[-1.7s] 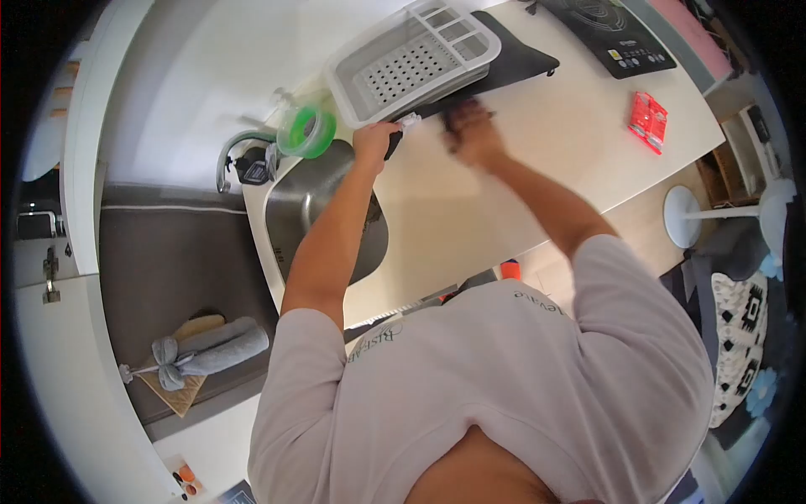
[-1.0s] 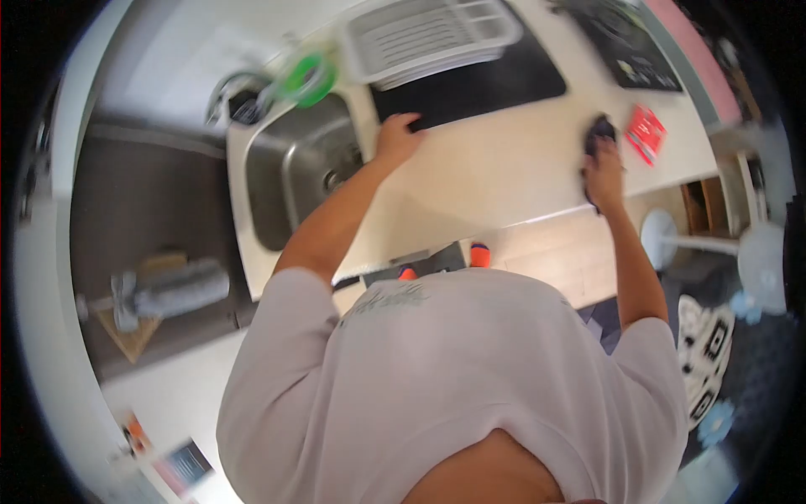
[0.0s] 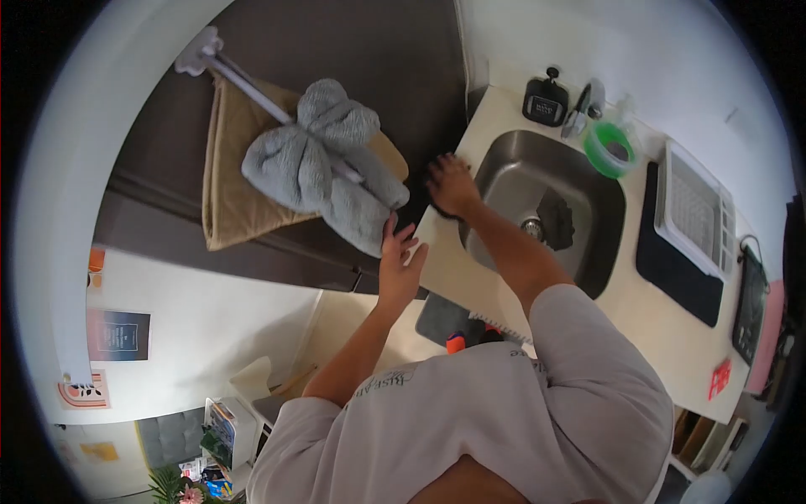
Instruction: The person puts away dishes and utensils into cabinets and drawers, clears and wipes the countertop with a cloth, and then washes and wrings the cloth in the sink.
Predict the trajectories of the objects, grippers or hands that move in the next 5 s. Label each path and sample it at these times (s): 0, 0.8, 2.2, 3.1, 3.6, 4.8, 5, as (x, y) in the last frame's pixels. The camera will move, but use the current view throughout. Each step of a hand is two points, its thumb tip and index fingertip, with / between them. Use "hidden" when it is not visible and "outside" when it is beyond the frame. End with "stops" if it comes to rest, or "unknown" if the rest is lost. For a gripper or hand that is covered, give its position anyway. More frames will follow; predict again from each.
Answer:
dark wiping cloth: (442, 195) (487, 116) (452, 16) (417, 172) (439, 159) (369, 298) (468, 293)
left hand: (424, 249)/(395, 218) (415, 267)/(381, 236) (352, 265)/(370, 263) (356, 267)/(377, 265) (358, 272)/(371, 249) (352, 329)/(368, 317) (429, 302)/(434, 285)
right hand: (433, 181)/(435, 163) (485, 125)/(493, 110) (445, 1)/outside (419, 124)/(422, 138) (434, 144)/(432, 149) (369, 292)/(372, 271) (486, 273)/(466, 267)

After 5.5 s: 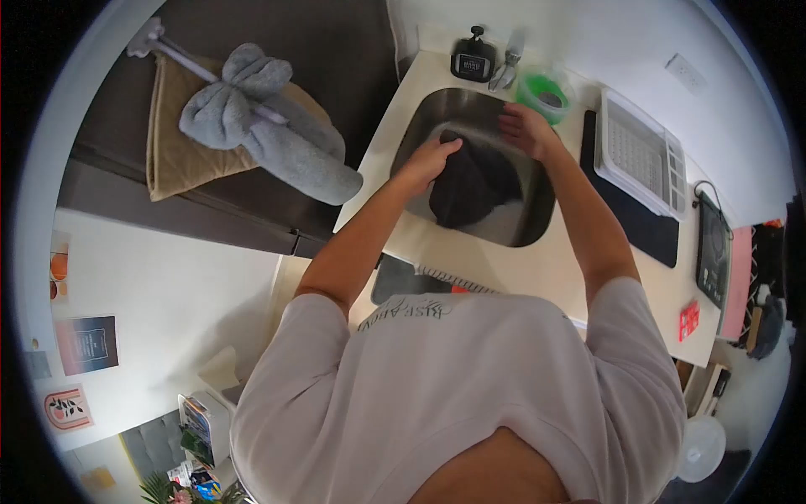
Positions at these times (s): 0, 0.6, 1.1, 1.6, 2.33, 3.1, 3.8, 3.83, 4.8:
dark wiping cloth: (463, 184) (482, 140) (489, 144) (492, 147) (495, 127) (499, 138) (492, 120) (492, 120) (483, 158)
left hand: (465, 145)/(460, 141) (480, 112)/(484, 117) (506, 119)/(503, 116) (511, 108)/(511, 104) (506, 125)/(496, 113) (515, 114)/(507, 107) (493, 81)/(499, 90) (488, 80)/(495, 89) (486, 135)/(487, 146)
right hand: (508, 104)/(504, 108) (497, 80)/(487, 83) (492, 85)/(487, 89) (479, 80)/(490, 98) (505, 93)/(508, 99) (493, 82)/(493, 80) (503, 114)/(492, 120) (504, 115)/(493, 121) (489, 134)/(500, 133)

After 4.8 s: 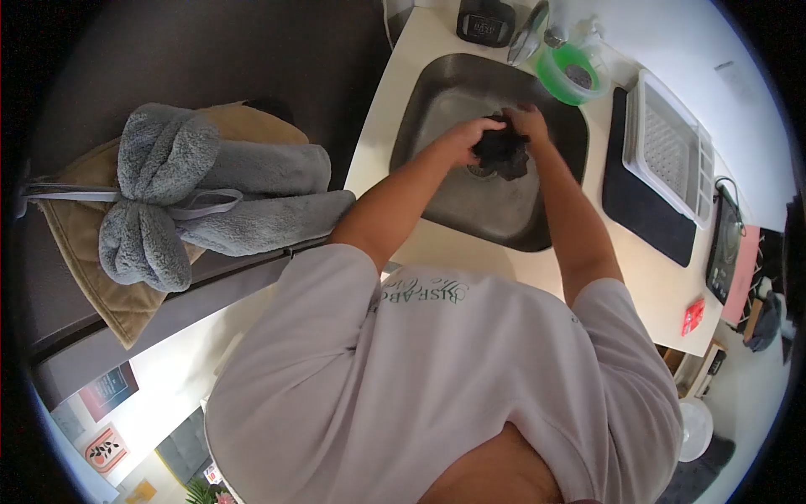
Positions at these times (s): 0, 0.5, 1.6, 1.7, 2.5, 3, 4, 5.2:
dark wiping cloth: (499, 144) (478, 139) (502, 130) (502, 130) (501, 123) (512, 155) (521, 205) (490, 109)
left hand: (505, 124)/(505, 134) (503, 116)/(492, 106) (533, 111)/(533, 88) (537, 108)/(536, 90) (498, 73)/(500, 74) (499, 119)/(512, 125) (541, 190)/(536, 186) (479, 100)/(473, 110)
right hand: (505, 111)/(516, 107) (518, 53)/(512, 53) (514, 70)/(513, 71) (520, 63)/(518, 61) (518, 111)/(508, 118) (534, 142)/(523, 144) (502, 218)/(508, 215) (510, 63)/(504, 64)

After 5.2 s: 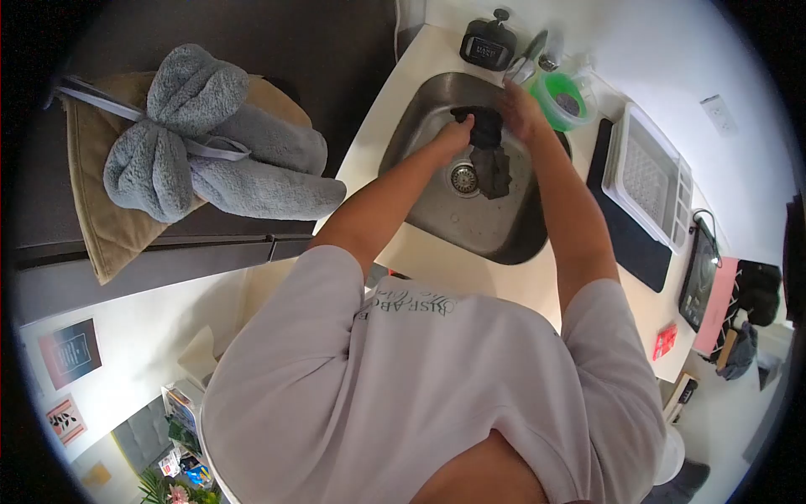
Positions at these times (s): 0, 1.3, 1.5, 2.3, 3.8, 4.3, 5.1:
dark wiping cloth: (482, 127) (483, 125) (490, 140) (488, 127) (504, 156) (488, 144) (478, 164)
chrome faucet with lever: (531, 57) (534, 57) (534, 57) (534, 57) (534, 57) (532, 57) (525, 77)
left hand: (473, 117)/(466, 127) (477, 76)/(483, 86) (484, 117)/(482, 127) (484, 118)/(495, 126) (519, 115)/(521, 106) (526, 116)/(512, 107) (469, 131)/(489, 146)
right hand: (506, 85)/(500, 87) (511, 114)/(492, 117) (504, 118)/(498, 120) (481, 122)/(496, 117) (500, 82)/(497, 93) (504, 82)/(507, 78) (495, 136)/(486, 142)

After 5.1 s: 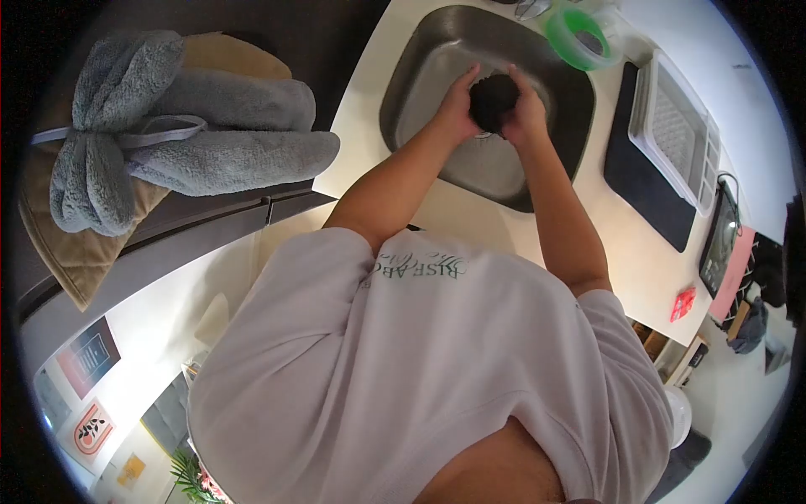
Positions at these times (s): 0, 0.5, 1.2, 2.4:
dark wiping cloth: (492, 102) (519, 133) (483, 143) (474, 147)
left hand: (480, 66)/(504, 82) (527, 122)/(524, 104) (519, 117)/(507, 124) (470, 143)/(451, 144)
right hand: (510, 72)/(500, 78) (546, 113)/(502, 115) (468, 162)/(473, 162) (467, 166)/(466, 136)

